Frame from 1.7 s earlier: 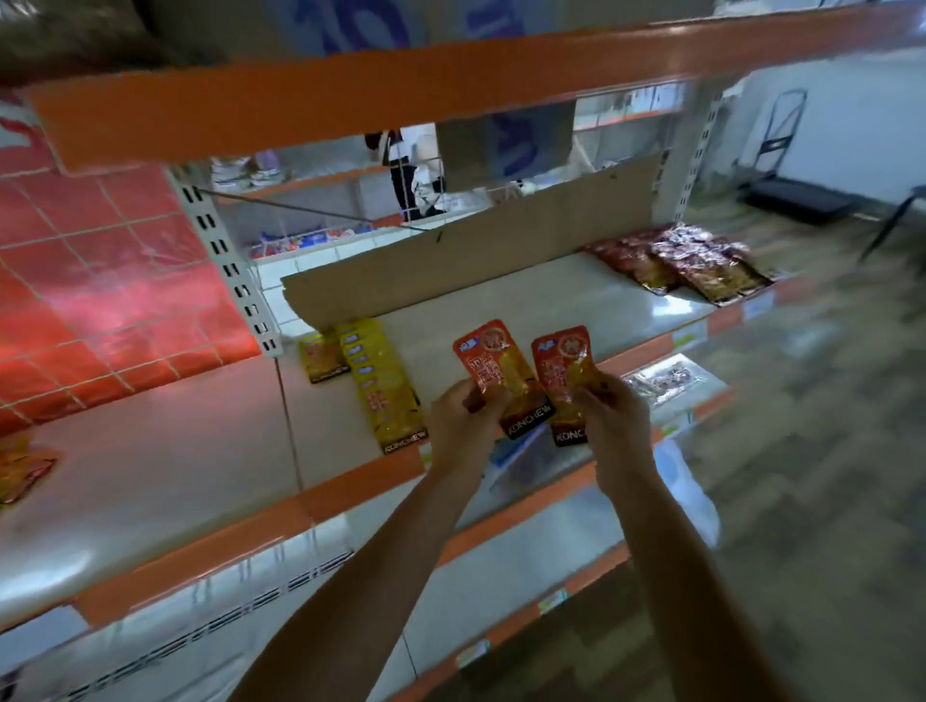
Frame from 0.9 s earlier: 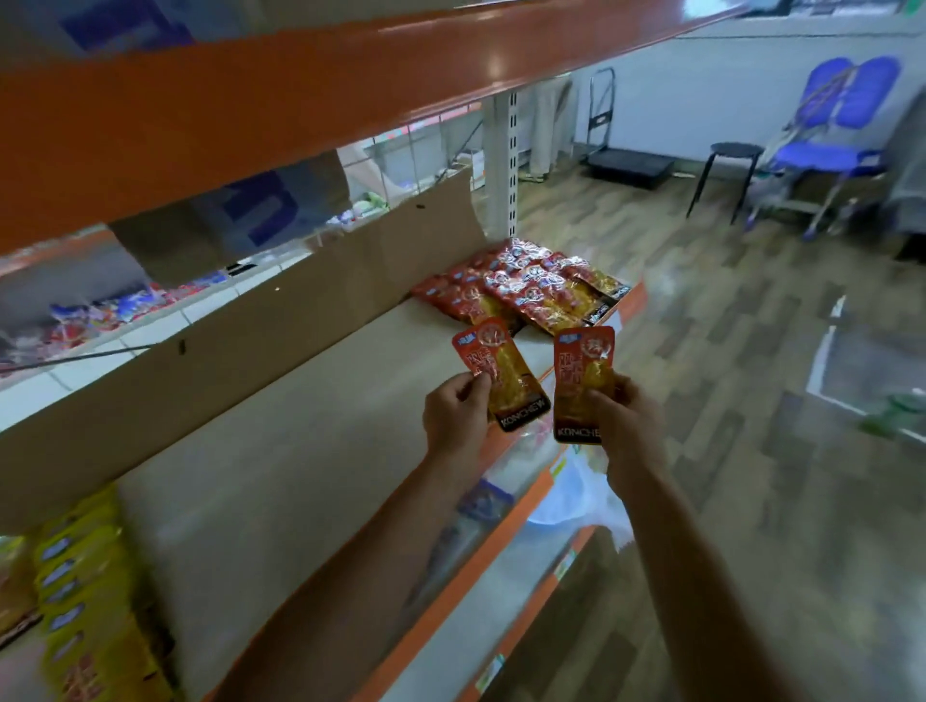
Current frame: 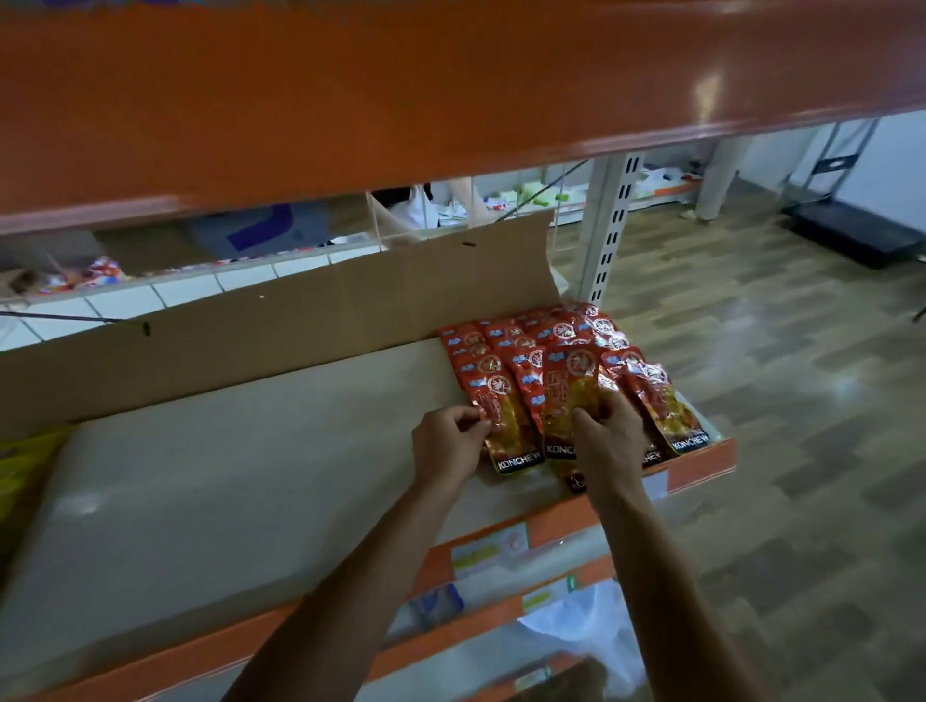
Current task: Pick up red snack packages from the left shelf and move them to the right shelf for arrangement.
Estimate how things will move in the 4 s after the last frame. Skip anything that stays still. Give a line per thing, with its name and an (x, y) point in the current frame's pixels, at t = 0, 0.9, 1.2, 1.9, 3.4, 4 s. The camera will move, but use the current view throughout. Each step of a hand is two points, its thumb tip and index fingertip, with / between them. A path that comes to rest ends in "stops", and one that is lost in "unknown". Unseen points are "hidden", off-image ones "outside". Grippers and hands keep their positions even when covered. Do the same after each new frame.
red snack packet: (502, 421) (509, 420) (510, 438) (512, 439) hidden hidden
red snack packet: (570, 401) (553, 403) (549, 409) (547, 415) hidden hidden
left hand: (489, 418)/(480, 412) (497, 408)/(485, 409) (496, 425)/(480, 420) (508, 431)/(481, 430) outside outside
right hand: (574, 417)/(568, 410) (546, 408)/(551, 380) (553, 420)/(553, 383) (546, 427)/(547, 386) outside outside

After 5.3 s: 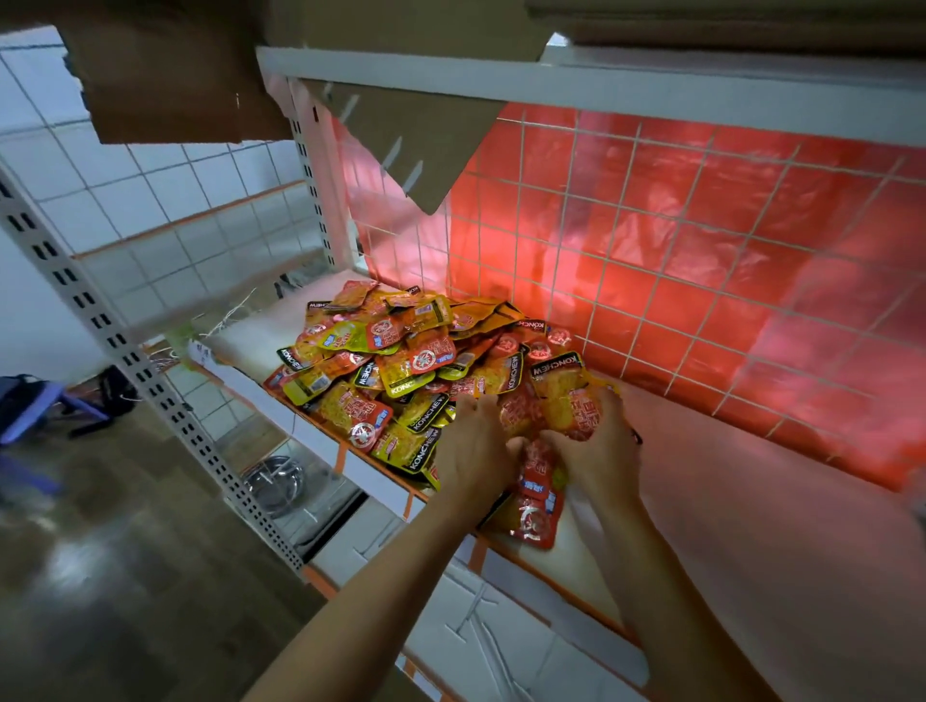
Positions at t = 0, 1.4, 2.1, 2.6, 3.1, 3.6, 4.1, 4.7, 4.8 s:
red snack packet: (512, 415) outside hidden hidden hidden hidden hidden hidden hidden
left hand: (526, 432)/(494, 402) outside unknown
right hand: (540, 427)/(588, 380) outside unknown

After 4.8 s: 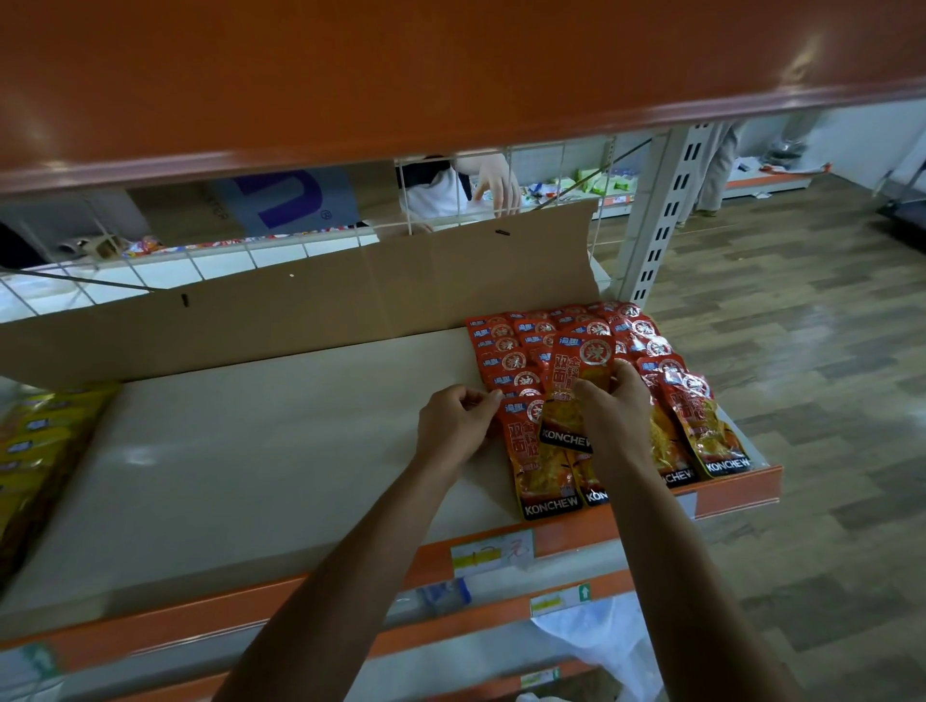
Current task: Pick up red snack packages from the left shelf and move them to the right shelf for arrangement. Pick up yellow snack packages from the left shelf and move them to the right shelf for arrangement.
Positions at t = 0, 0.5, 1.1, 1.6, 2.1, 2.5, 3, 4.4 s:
red snack packet: (576, 392) (528, 373) (453, 368) (453, 351) stops
left hand: (499, 385)/(489, 402) (490, 361)/(480, 365) (465, 385)/(446, 360) (468, 364)/(450, 358) (461, 366)/(436, 352) (340, 430)/(332, 403) outside outside
right hand: (574, 384)/(579, 368) (530, 360)/(540, 342) (505, 363)/(513, 336) (518, 364)/(523, 341) (503, 365)/(501, 340) (350, 425)/(343, 392) outside outside

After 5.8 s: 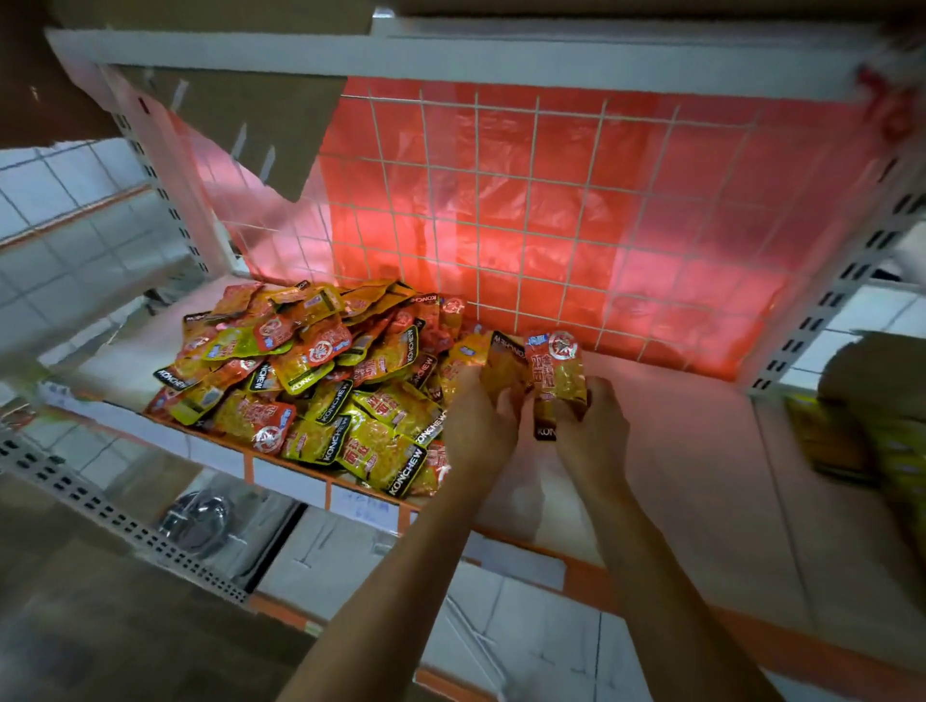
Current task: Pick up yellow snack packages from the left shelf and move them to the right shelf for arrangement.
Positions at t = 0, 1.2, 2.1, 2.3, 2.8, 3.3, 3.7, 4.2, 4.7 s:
red snack packet: (501, 371) outside outside outside outside outside outside outside outside
red snack packet: (556, 382) outside outside outside outside outside outside outside outside
left hand: (506, 387)/(485, 370) outside outside outside outside outside outside outside outside
right hand: (560, 402)/(573, 384) outside outside outside outside outside outside outside outside

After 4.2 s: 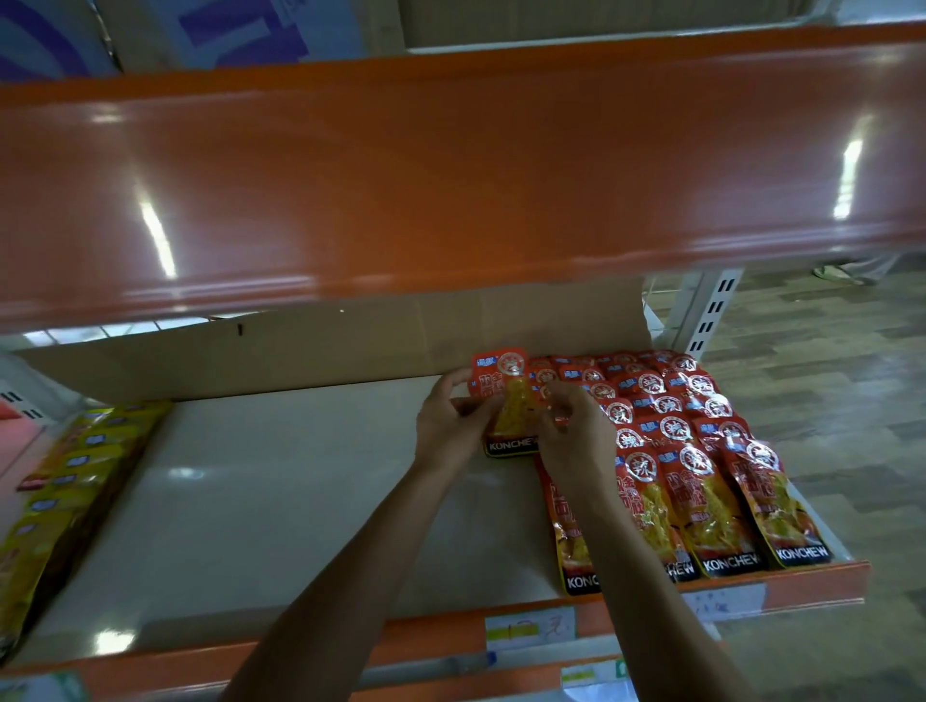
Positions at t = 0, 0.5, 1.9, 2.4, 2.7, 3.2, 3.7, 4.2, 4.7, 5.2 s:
red snack packet: (506, 401) (503, 423) (487, 436) hidden hidden hidden hidden hidden hidden hidden
left hand: (501, 393)/(476, 372) (496, 414)/(468, 395) (348, 452)/(332, 425) outside outside outside outside outside outside outside
right hand: (541, 406)/(546, 385) (543, 413)/(547, 388) (377, 452)/(378, 421) outside outside outside outside outside outside outside

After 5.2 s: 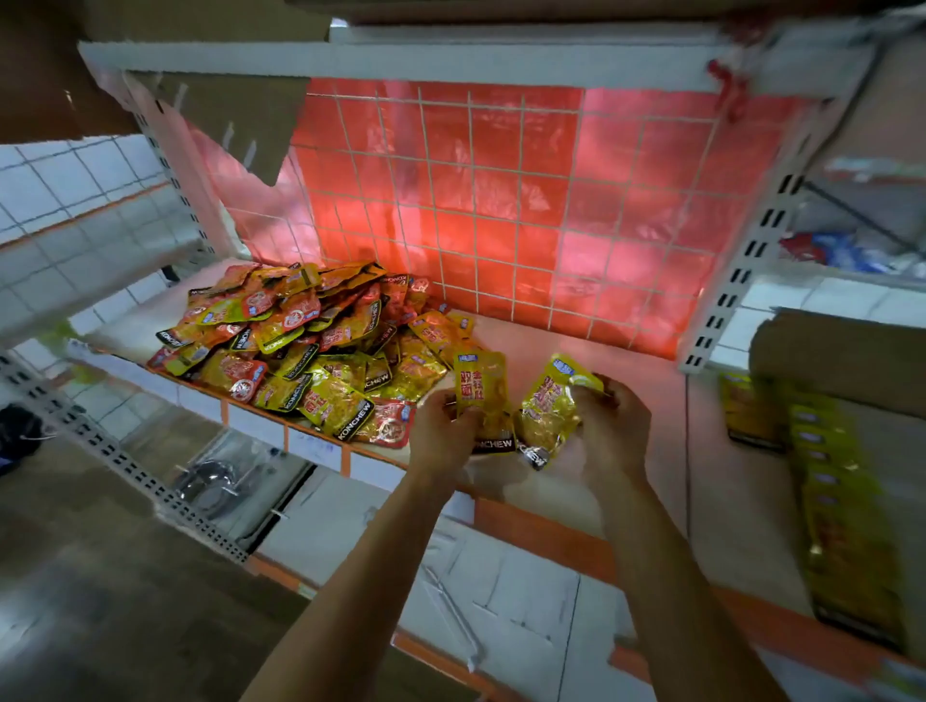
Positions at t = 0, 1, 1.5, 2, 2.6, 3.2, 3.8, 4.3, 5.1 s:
yellow snack packet: (485, 402) (749, 433) (749, 419) (746, 419) (760, 382) stops
yellow snack packet: (553, 411) (897, 492) (858, 470) (843, 464) (766, 430) (771, 438) (758, 428) (756, 427) (765, 437)
left hand: (481, 411)/(478, 401) (743, 439)/(733, 439) (746, 420)/(722, 404) (738, 411)/(718, 395) (744, 424)/(744, 419) (751, 429)/(719, 403) (721, 400)/(733, 394) (718, 398)/(728, 385) (646, 380)/(646, 363)
right hand: (569, 387)/(571, 378) outside (918, 442)/(904, 437) (901, 434)/(893, 429) (854, 414)/(832, 399) (850, 423)/(826, 408) (751, 453)/(741, 436) (753, 443)/(745, 424) (665, 401)/(662, 369)

